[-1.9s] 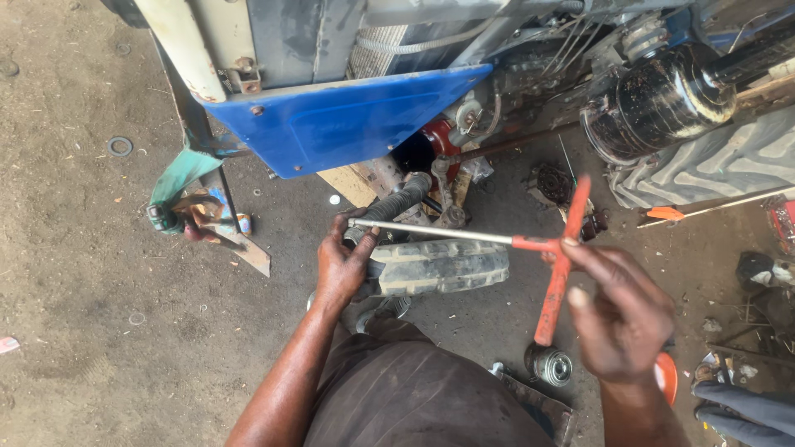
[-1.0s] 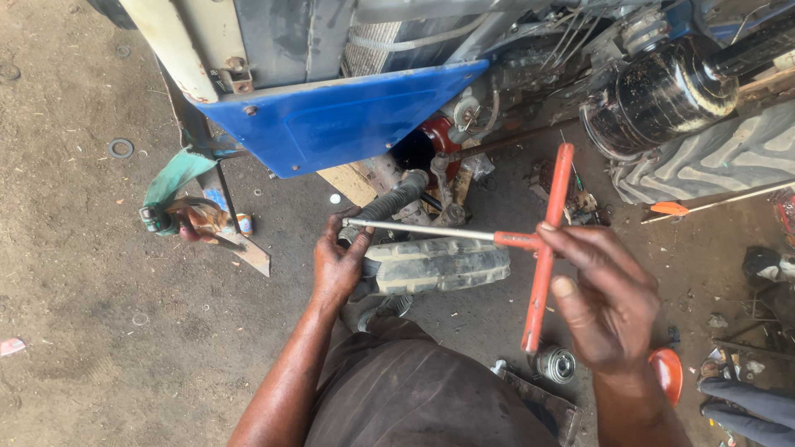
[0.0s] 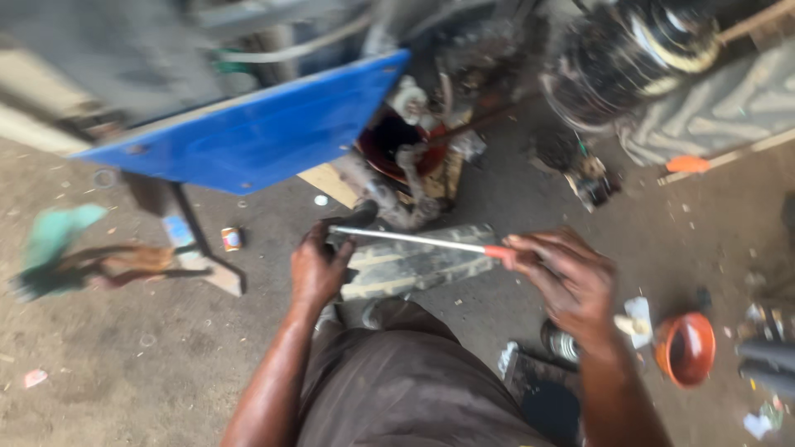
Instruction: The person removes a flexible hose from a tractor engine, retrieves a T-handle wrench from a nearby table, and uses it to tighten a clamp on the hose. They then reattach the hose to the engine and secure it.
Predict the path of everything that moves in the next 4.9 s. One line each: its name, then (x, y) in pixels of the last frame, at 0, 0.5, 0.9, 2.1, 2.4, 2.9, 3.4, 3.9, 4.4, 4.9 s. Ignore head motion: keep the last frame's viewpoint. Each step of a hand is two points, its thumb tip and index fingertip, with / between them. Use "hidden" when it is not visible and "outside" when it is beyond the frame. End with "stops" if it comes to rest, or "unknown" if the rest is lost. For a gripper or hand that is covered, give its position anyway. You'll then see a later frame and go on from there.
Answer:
red T-handle wrench: (466, 247) (508, 237) (502, 237) (444, 263) (492, 241) (490, 219) stops
grey ribbed rubber hose with clamps: (348, 223) (386, 222) (395, 219) (357, 238) (387, 233) (474, 92) outside outside outside outside
small grey rag: hidden hidden hidden (319, 320) (321, 310) (340, 178) outside outside hidden hidden
left hand: (351, 240)/(326, 220) (384, 243)/(366, 222) (389, 242)/(371, 224) (320, 269)/(299, 250) (324, 266)/(308, 235) (367, 118)/(344, 70) outside outside outside outside
right hand: (516, 263)/(512, 243) (544, 249)/(540, 235) (537, 243)/(529, 237) (457, 255)/(474, 242) (473, 225)/(485, 197) (462, 135)/(461, 68) outside outside outside outside

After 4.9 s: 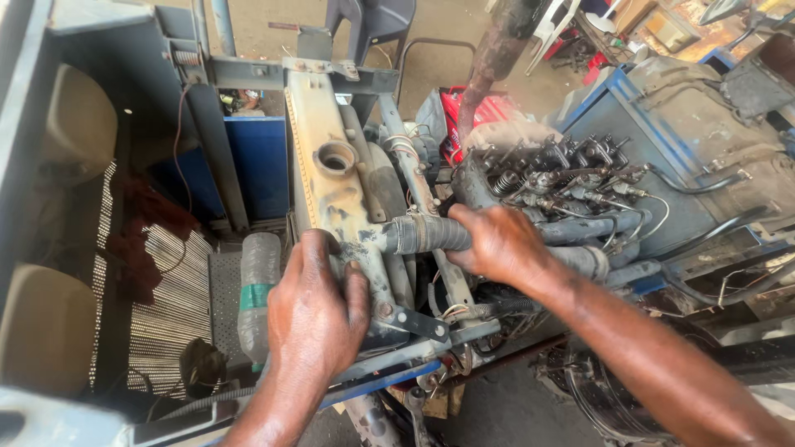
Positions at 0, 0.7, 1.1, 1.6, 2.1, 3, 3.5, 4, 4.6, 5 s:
grey ribbed rubber hose with clamps: (491, 242) (482, 240) (480, 231) (483, 234) (527, 247) (473, 226) (503, 235) (441, 224) (501, 239) (466, 242)
small grey rag: hidden hidden hidden (324, 259) (457, 423) (503, 390) (559, 305) (541, 233) (537, 248) (534, 258)
left hand: (352, 269)/(328, 246) (357, 268)/(335, 247) (356, 272)/(333, 249) (347, 266)/(327, 246) (442, 354)/(448, 349) (380, 245)/(365, 200) (430, 253)/(437, 184) (513, 251)/(511, 194) (506, 272)/(481, 225) (522, 273)/(494, 218)
right hand: (451, 255)/(453, 214) (435, 256)/(423, 223) (435, 264)/(419, 229) (424, 228)/(404, 201) (492, 421)/(484, 322) (491, 372)/(492, 351) (550, 291)/(558, 278) (551, 239)/(568, 221) (553, 255)/(568, 240) (537, 249)/(542, 239)

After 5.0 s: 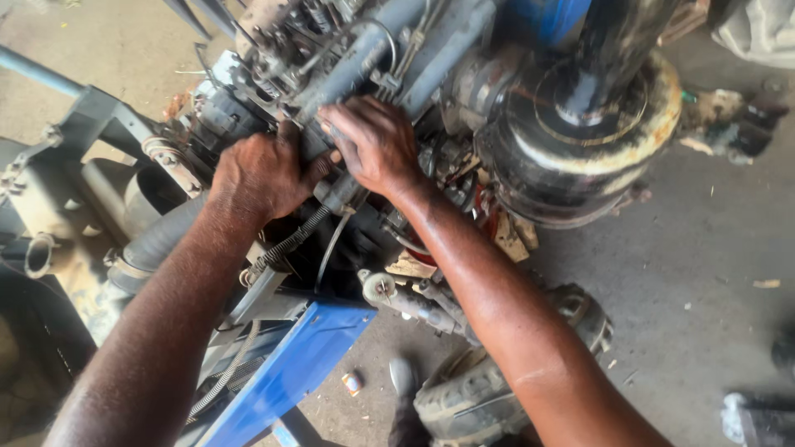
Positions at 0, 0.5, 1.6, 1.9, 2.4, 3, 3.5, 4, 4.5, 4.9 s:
grey ribbed rubber hose with clamps: (205, 211) (203, 195) (219, 195) (221, 196) (259, 193) (262, 187) (217, 195) (226, 196) (263, 186) (266, 184)
small grey rag: (337, 136) (347, 149) (380, 188) (376, 169) (387, 179) (383, 183) (379, 175) (393, 176) (410, 153) (416, 120)
left hand: (336, 161)/(282, 127) (331, 164)/(284, 181) (344, 145)/(326, 114) (345, 157)/(331, 112) (348, 141)/(345, 117) (355, 141)/(345, 105) (353, 151)/(315, 109) (351, 159)/(324, 134) (340, 163)/(330, 135) (343, 165)/(339, 129)
right hand: (332, 123)/(323, 110) (332, 136)/(323, 125) (363, 153)/(351, 128) (369, 148)/(357, 121) (370, 148)/(360, 129) (364, 153)/(358, 129) (355, 151)/(350, 121) (377, 138)/(369, 113) (327, 116)/(340, 97) (367, 60)/(373, 61)

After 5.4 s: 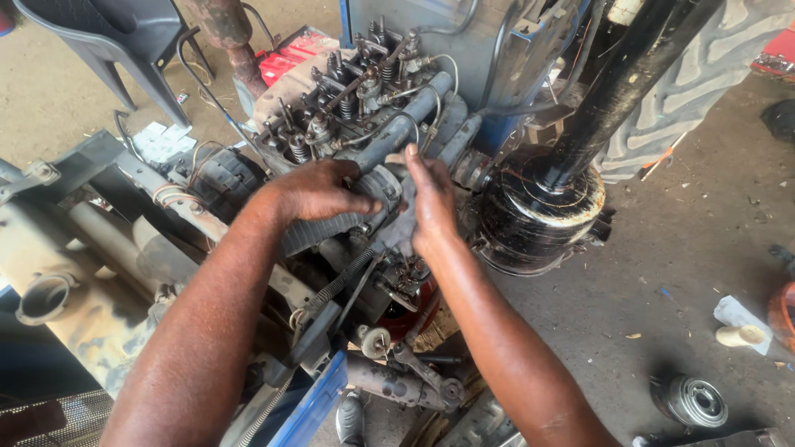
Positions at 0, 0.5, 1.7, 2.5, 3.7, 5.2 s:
grey ribbed rubber hose with clamps: (301, 236) (301, 236) (309, 234) (301, 237) (353, 175) (320, 206)
small grey rag: (401, 223) (424, 231) (427, 235) (467, 335) hidden hidden
left hand: (377, 211)/(358, 181) (382, 200)/(362, 170) (386, 180)/(376, 161) (380, 188)/(361, 163) (386, 201)/(338, 154) (354, 197)/(328, 196)
right hand: (410, 152)/(405, 165) (410, 172)/(391, 172) (402, 192)/(397, 172) (456, 286)/(452, 284) (427, 266)/(439, 235) (351, 215)/(386, 178)

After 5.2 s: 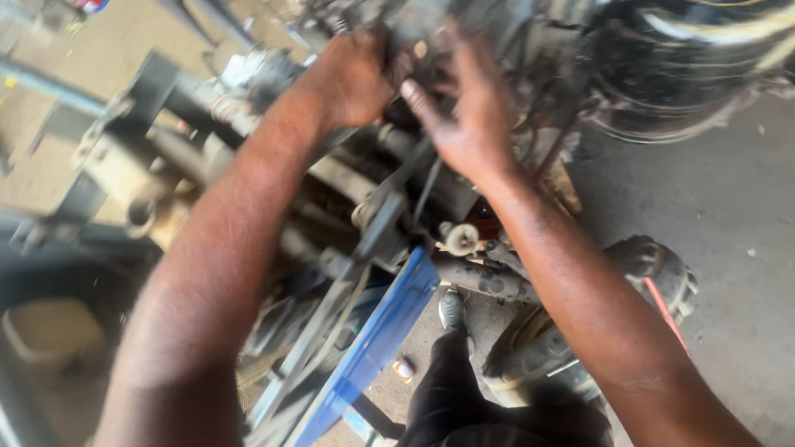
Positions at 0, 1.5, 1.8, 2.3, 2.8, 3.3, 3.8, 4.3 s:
grey ribbed rubber hose with clamps: (373, 81) (330, 132) (298, 143) (383, 77) (357, 86) (354, 101) (300, 153) (310, 132)
left hand: (410, 58)/(382, 67) (320, 251)/(307, 207) (401, 113)/(375, 10) (400, 109)/(359, 85) (370, 121)/(341, 114) (370, 137)/(332, 94) (389, 137)/(330, 69) (381, 120)/(358, 116)
right hand: (410, 85)/(448, 22) (411, 86)/(398, 21) (417, 84)/(407, 6) (408, 81)/(402, 12) (386, 80)/(356, 33) (414, 50)/(396, 32) (401, 74)/(390, 47) (419, 66)/(398, 42)

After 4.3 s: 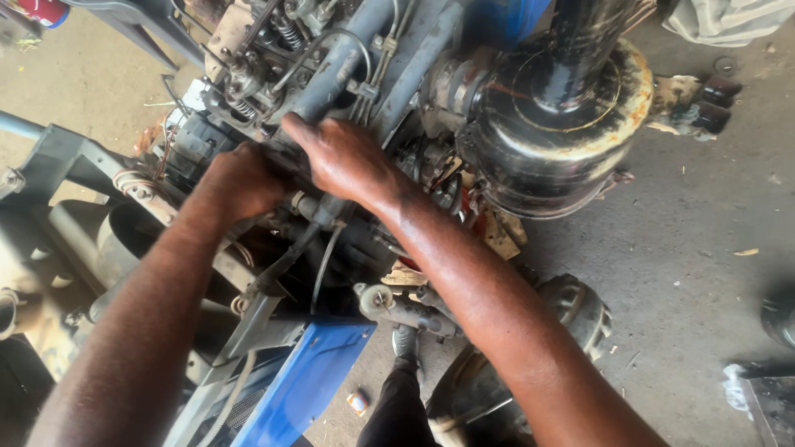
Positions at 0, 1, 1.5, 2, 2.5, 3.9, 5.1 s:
grey ribbed rubber hose with clamps: (217, 205) (194, 229) (181, 232) (154, 253) (163, 244) (209, 202) (193, 213)
left hand: (291, 191)/(271, 183) (275, 197)/(273, 194) (254, 198)/(250, 211) (271, 215)/(220, 139) (251, 206)/(232, 168) (293, 188)/(245, 188) (300, 176)/(278, 98)
right hand: (320, 145)/(294, 128) (306, 123)/(321, 126) (300, 122)/(310, 118) (305, 109)/(309, 103) (306, 106)/(314, 103) (325, 154)/(309, 142) (320, 166)/(319, 143)

